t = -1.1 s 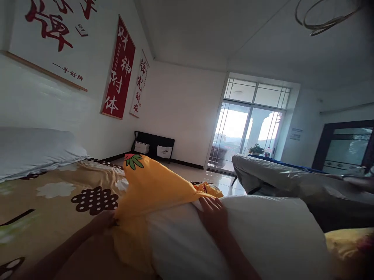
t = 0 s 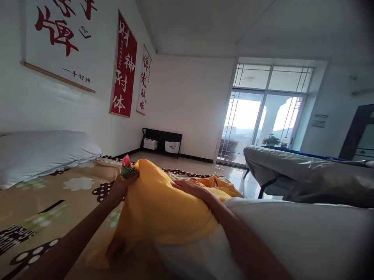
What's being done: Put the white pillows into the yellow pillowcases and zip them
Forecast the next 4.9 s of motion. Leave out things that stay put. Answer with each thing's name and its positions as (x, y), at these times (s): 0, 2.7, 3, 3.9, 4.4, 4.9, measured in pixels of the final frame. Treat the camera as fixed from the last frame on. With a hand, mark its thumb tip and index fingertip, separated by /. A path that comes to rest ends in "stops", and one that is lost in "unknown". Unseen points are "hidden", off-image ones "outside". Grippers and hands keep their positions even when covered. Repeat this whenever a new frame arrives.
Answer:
white pillow: hidden (248, 224) (240, 221) (231, 218) (244, 223) (254, 230)
yellow pillowcase with fruit print: (161, 210) (182, 196) (179, 188) (183, 185) (186, 187) (167, 189)
left hand: (142, 173)/(141, 171) (139, 160)/(139, 167) (148, 175)/(146, 169) (153, 171)/(154, 174) (179, 195)/(187, 188) (203, 194)/(207, 192)

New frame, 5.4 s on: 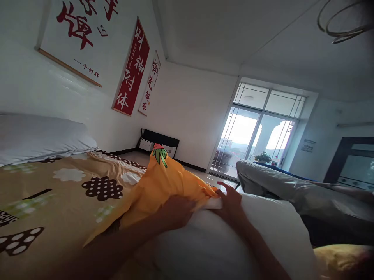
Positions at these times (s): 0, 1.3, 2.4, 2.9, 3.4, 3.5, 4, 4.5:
white pillow: (222, 241) (188, 236) (187, 223) (193, 219) (195, 221) (198, 222) (197, 228) (198, 229)
yellow pillowcase with fruit print: (161, 191) (144, 185) hidden (124, 214) (122, 210) (128, 211) (129, 211) (124, 220)
left hand: (194, 214)/(194, 211) (142, 159)/(137, 166) unknown
right hand: (211, 204)/(212, 193) (200, 185)/(199, 184) (172, 237)/(166, 233) (167, 223)/(163, 221) (172, 237)/(164, 222) (183, 230)/(173, 214) (177, 227)/(172, 229) (177, 242)/(171, 236)

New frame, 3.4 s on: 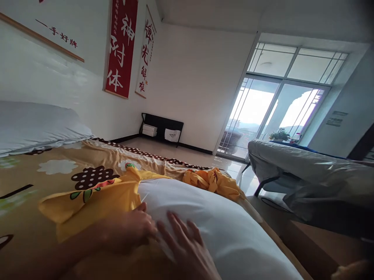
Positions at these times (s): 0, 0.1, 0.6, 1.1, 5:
white pillow: (205, 226) (209, 227) (207, 235) (209, 236) (177, 253)
yellow pillowcase with fruit print: (102, 214) (107, 218) (108, 218) (101, 231) (82, 231)
left hand: (148, 240)/(151, 247) (145, 229)/(147, 240) (172, 241)/(172, 246) (168, 267)/(170, 264) unknown
right hand: (172, 247)/(162, 227) (187, 236)/(173, 216) (178, 234)/(172, 236) (179, 252)/(172, 244) (124, 253)/(126, 230)

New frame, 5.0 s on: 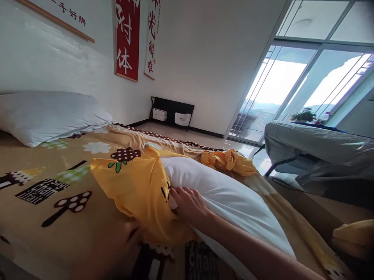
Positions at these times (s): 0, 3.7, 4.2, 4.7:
white pillow: (213, 206) (260, 202) (233, 191) (229, 187)
yellow pillowcase with fruit print: (140, 191) (151, 143) (150, 148) (166, 149)

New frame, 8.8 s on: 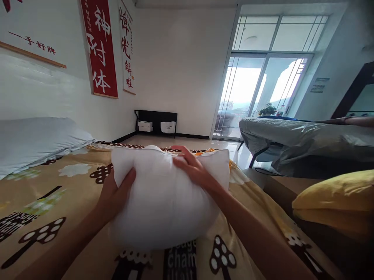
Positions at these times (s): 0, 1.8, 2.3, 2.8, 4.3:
white pillow: (167, 194) (185, 257) (165, 224) (161, 228) (167, 225)
yellow pillowcase with fruit print: hidden (159, 188) (159, 188) (159, 188) (156, 181)
left hand: (133, 172)/(131, 171) (168, 221)/(157, 244) (169, 216)/(167, 236) (157, 222)/(163, 237) (163, 200)/(167, 199)
right hand: (173, 157)/(169, 147) (235, 268)/(211, 256) (177, 246)/(172, 218) outside/(132, 269) (181, 275)/(180, 260)

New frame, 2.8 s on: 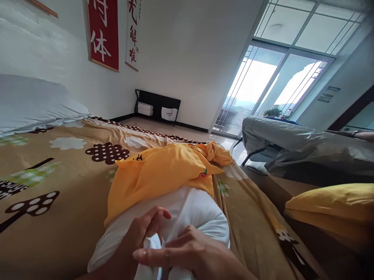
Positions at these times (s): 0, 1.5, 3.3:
white pillow: (169, 214) (173, 211) (172, 187)
yellow pillowcase with fruit print: (161, 173) (162, 165) (175, 145)
left hand: (166, 208)/(168, 221) (169, 185)/(172, 184) unknown
right hand: outside/(139, 254) (189, 261)/(186, 245) (202, 158)/(204, 168)

